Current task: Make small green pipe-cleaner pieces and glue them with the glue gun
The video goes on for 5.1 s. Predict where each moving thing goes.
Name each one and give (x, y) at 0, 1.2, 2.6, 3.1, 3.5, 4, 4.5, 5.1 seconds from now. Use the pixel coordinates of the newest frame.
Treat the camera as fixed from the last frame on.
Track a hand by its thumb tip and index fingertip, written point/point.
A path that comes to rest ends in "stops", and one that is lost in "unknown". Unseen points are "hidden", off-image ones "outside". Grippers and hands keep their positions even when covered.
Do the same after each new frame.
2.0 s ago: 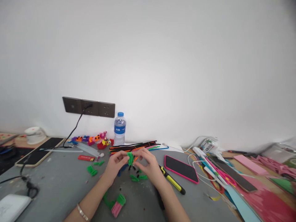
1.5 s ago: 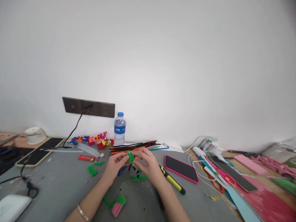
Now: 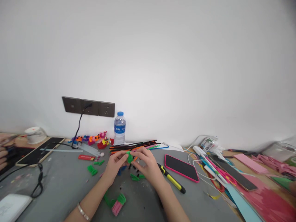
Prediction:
left hand: (129, 154)/(130, 154) (129, 156)/(125, 160) (128, 156)/(126, 158) (128, 154)/(127, 158) (128, 154)/(127, 159) (128, 154)/(128, 159) (128, 154)/(126, 160) (127, 154)/(125, 159)
right hand: (133, 161)/(130, 153) (130, 163)/(129, 158) (131, 162)/(130, 158) (131, 161)/(131, 157) (130, 163)/(129, 159) (128, 163)/(129, 160) (129, 163)/(129, 162) (128, 162)/(129, 162)

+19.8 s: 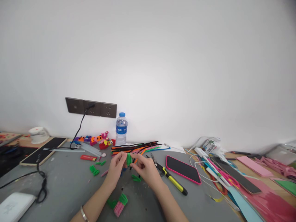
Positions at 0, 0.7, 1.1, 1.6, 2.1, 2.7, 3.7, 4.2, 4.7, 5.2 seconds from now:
left hand: (128, 153)/(126, 162) (129, 155)/(125, 163) (131, 156)/(128, 161) (132, 158)/(129, 160) (132, 159)/(131, 158) (130, 156)/(125, 161) stops

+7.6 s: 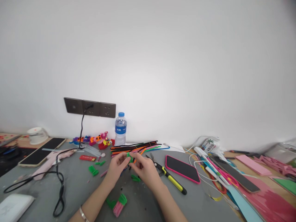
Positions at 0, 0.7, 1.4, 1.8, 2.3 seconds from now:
green pipe-cleaner figure: (130, 159) (131, 159) (134, 162) (133, 161) (135, 164)
left hand: (132, 157)/(131, 158) (132, 157)/(132, 156) (135, 161)/(136, 159) (134, 160)/(133, 159) (133, 163)/(134, 161)
right hand: (132, 164)/(129, 156) (132, 163)/(132, 149) (135, 157)/(133, 155) (145, 151)/(145, 159) (66, 188)/(51, 189)

